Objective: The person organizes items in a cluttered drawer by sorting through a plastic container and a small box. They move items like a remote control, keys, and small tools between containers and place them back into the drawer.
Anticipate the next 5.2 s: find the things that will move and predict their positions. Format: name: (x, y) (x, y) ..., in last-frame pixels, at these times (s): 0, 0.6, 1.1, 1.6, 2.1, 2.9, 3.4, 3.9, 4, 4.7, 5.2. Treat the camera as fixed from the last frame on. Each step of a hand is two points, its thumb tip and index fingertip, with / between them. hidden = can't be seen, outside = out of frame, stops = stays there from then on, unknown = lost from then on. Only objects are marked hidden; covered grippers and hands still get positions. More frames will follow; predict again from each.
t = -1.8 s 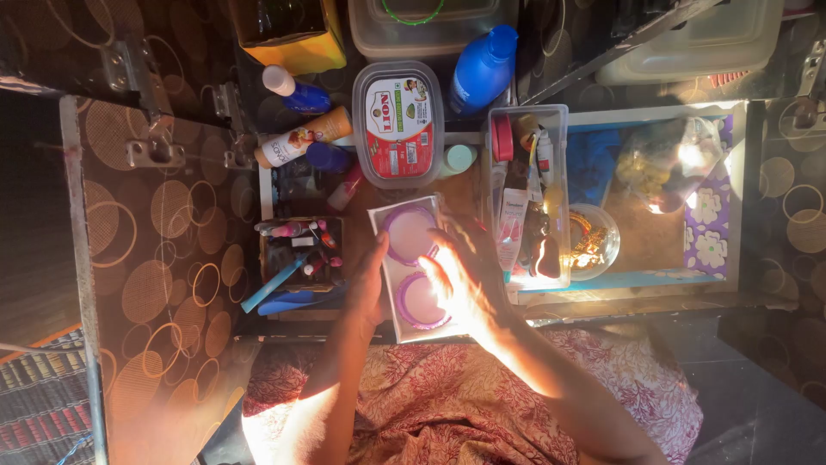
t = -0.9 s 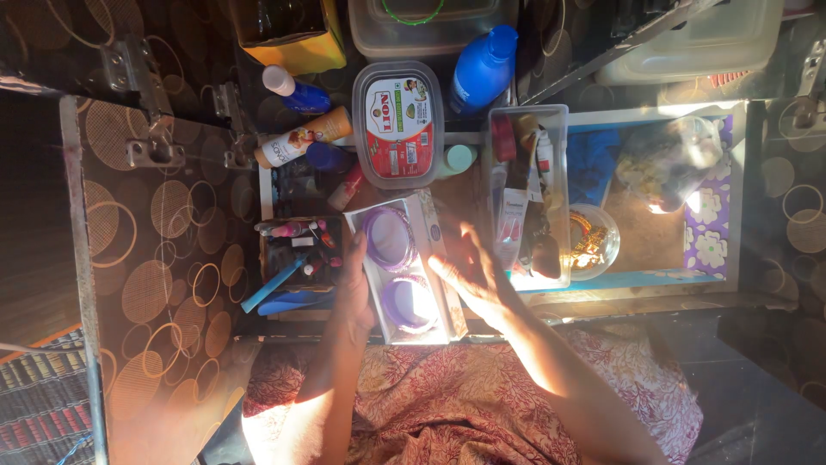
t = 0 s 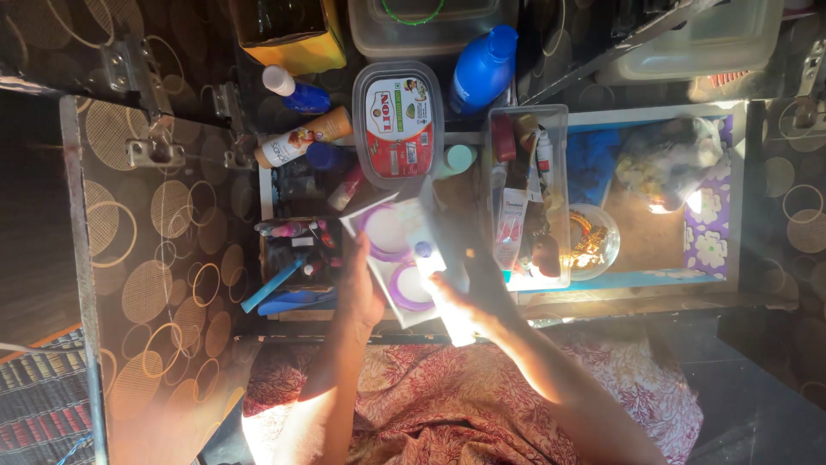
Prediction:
white cardboard bangle box: (404, 260) (411, 246) (384, 250) (391, 268) (395, 227) (378, 215) (393, 217) (392, 240) (394, 242) (398, 244) (394, 249)
left hand: (361, 235)/(366, 211) (364, 241)/(394, 223) (358, 243)/(359, 219) (324, 238)/(337, 221) (399, 253)/(392, 220) (384, 242)/(367, 210) (390, 243)/(380, 216) (390, 262)/(382, 236) (393, 265)/(383, 236) (395, 265)/(384, 236) (383, 278)/(386, 251)
right hand: (432, 272)/(441, 238) (397, 290)/(415, 232) (424, 291)/(436, 261) (427, 313)/(438, 270) (431, 279)/(461, 242) (432, 278)/(430, 248) (458, 278)/(473, 240) (478, 278)/(505, 227) (479, 278)/(504, 228) (477, 280)/(503, 229) (467, 309)/(488, 265)

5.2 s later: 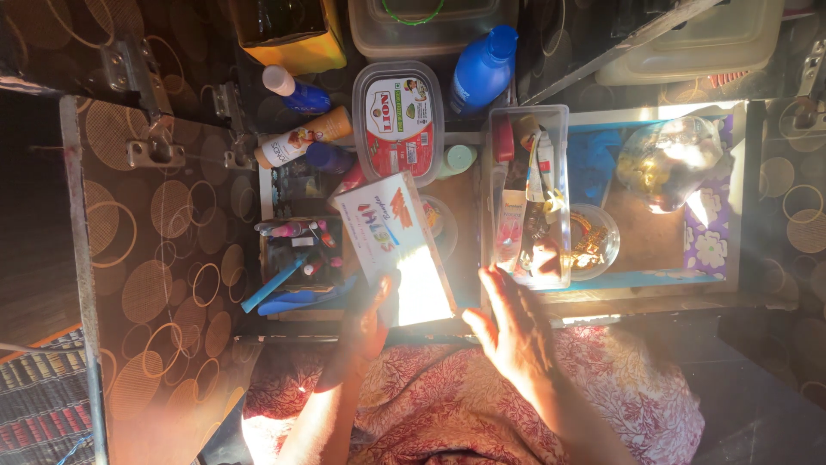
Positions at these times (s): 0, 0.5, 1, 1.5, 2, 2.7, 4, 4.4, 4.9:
white cardboard bangle box: (395, 251) (435, 241) (690, 165) (608, 153) (598, 112) (574, 88) stops
round clear tub of colorful clips: (439, 225) (439, 225) (439, 225) (439, 225) (439, 225) (416, 229) (516, 229) (669, 242) (654, 244)
left hand: (384, 280)/(387, 253) (417, 284)/(427, 239) (427, 273)/(432, 247) (430, 269)/(431, 244) (438, 276)/(436, 246) (437, 267)/(431, 239) (397, 249)/(382, 215) (390, 241)/(379, 212) (411, 249)/(401, 218)
right hand: (469, 311)/(490, 266) (474, 299)/(481, 291) (687, 241)/(683, 207) (668, 176)/(656, 172) (645, 113)/(625, 117) (602, 70)/(611, 57) (546, 302)/(533, 280) (663, 263)/(673, 261) (632, 241)/(648, 223)

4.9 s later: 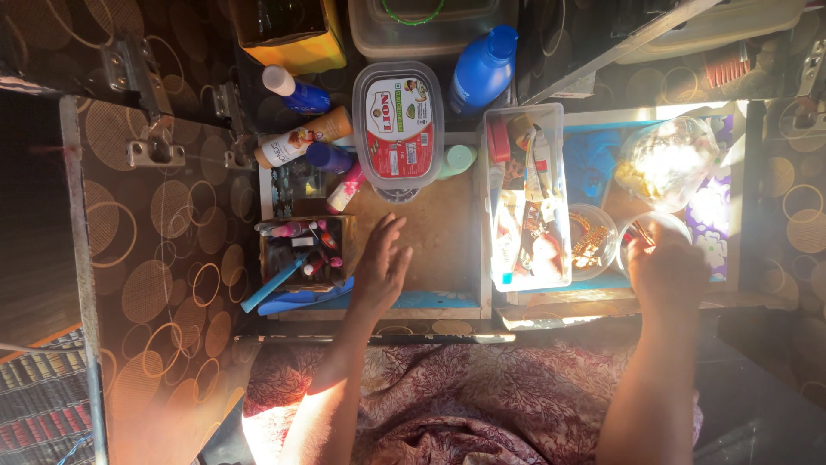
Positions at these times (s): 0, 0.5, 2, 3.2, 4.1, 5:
clear rectangular tray of cosmetic tubes: (528, 198) (529, 198) (429, 271) (546, 279) (569, 274) (451, 291)
small round clear container of safety pins: (398, 194) (398, 194) hidden (421, 195) (418, 230) (408, 96)
left hand: (410, 248)/(401, 217) (464, 289)/(448, 235) (325, 252)/(323, 228) (413, 200)/(402, 203) (410, 244)/(385, 214) (364, 259)/(356, 238)
right hand: (632, 240)/(648, 222) (564, 218)/(560, 198) (467, 261)/(463, 245) (589, 272)/(582, 245) (613, 268)/(607, 242) (477, 281)/(463, 248)

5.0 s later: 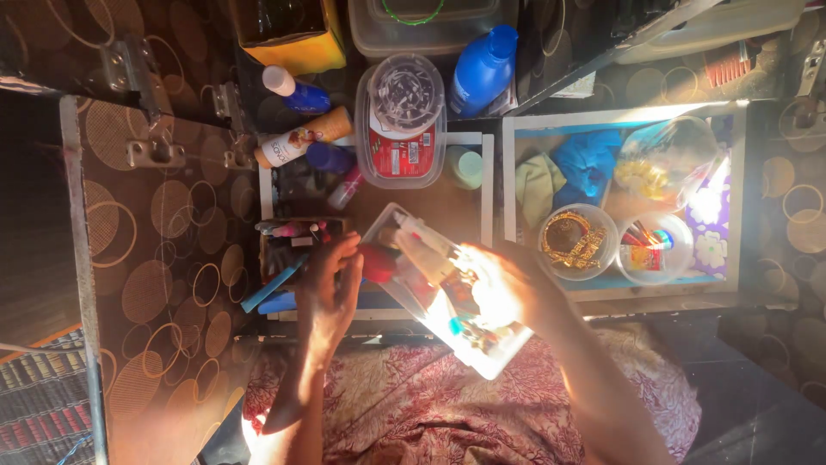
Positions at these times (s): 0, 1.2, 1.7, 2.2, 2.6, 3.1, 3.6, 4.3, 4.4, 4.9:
clear rectangular tray of cosmetic tubes: (445, 289) (420, 261) (417, 260) (444, 257) (425, 245) (388, 234) (383, 231) (379, 217) stops
translucent beige plastic container: (715, 28) (715, 28) (715, 28) (715, 28) (715, 28) (715, 28) (715, 28) (705, 31) (714, 41) (694, 181)
translucent beige plastic lid: (719, 21) (719, 21) (719, 21) (719, 21) (719, 21) (719, 21) (719, 21) (708, 23) (715, 31) (707, 178)
left hand: (361, 257)/(353, 237) (399, 297)/(401, 267) (389, 281)/(399, 265) (385, 284)/(384, 268) (388, 275)/(382, 271) (380, 279)/(368, 271) (410, 270)/(397, 250) (431, 251)/(430, 231) (430, 250)/(429, 229) (426, 262)/(420, 234)
right hand: (474, 280)/(460, 247) (463, 226)/(458, 244) (463, 242)/(468, 243) (478, 220)/(479, 234) (462, 237)/(459, 244) (411, 255)/(416, 241) (512, 202)/(511, 195) (736, 16)/(732, 21) (742, 39)/(742, 36) (764, 242)/(787, 196)

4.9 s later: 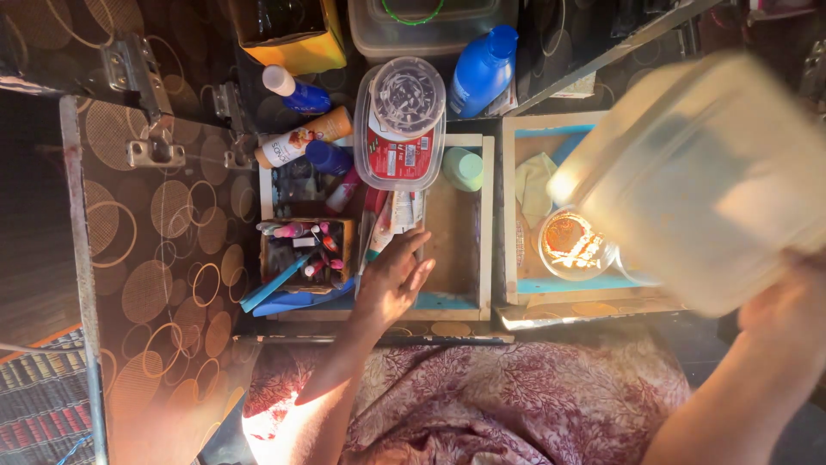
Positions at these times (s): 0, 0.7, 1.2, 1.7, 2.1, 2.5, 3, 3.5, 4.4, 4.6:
translucent beige plastic container: (697, 183) (440, 272) (437, 280) (444, 282) (447, 280) (445, 282) stops
translucent beige plastic lid: (710, 181) (439, 272) (437, 280) (444, 279) (447, 278) (445, 279) stops
left hand: (428, 264)/(422, 236) (384, 274)/(356, 227) (381, 290)/(344, 243) (386, 274)/(356, 238) (396, 251)/(374, 218) (403, 261)/(371, 221) (402, 263)/(370, 226) (400, 268)/(366, 230) (398, 273)/(363, 234) (396, 275)/(361, 234)
right hand: (767, 245)/(789, 199) (512, 278)/(532, 244) (519, 288)/(528, 247) (494, 251)/(512, 203) (496, 247)/(515, 205) (488, 244)/(514, 202) (454, 253)/(501, 203) (454, 266)/(497, 211) (498, 251)/(518, 213) (496, 257)/(519, 218)

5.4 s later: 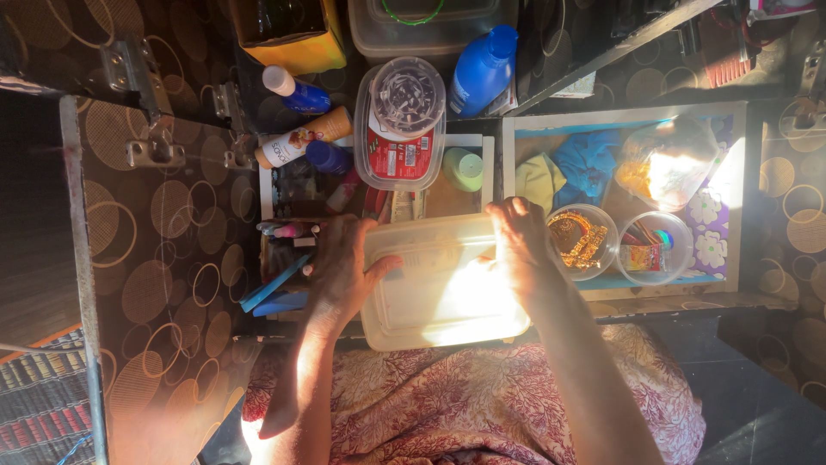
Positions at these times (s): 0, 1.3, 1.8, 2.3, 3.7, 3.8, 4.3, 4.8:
translucent beige plastic lid: (444, 280) (445, 282) (445, 282) (446, 279) (456, 282) (456, 282) (483, 317) (689, 245)
left hand: (400, 264)/(374, 224) (405, 261)/(386, 223) (397, 249)/(388, 225) (339, 227)/(368, 207) (359, 216)/(384, 231) (359, 217)/(384, 230) (385, 232)/(393, 219) (390, 252)/(370, 212)
right hand: (478, 263)/(492, 207) (413, 267)/(425, 221) (405, 256)/(423, 220) (368, 272)/(382, 222) (376, 248)/(385, 227) (375, 247)/(384, 228) (348, 341)/(387, 320) (590, 274)/(637, 287)

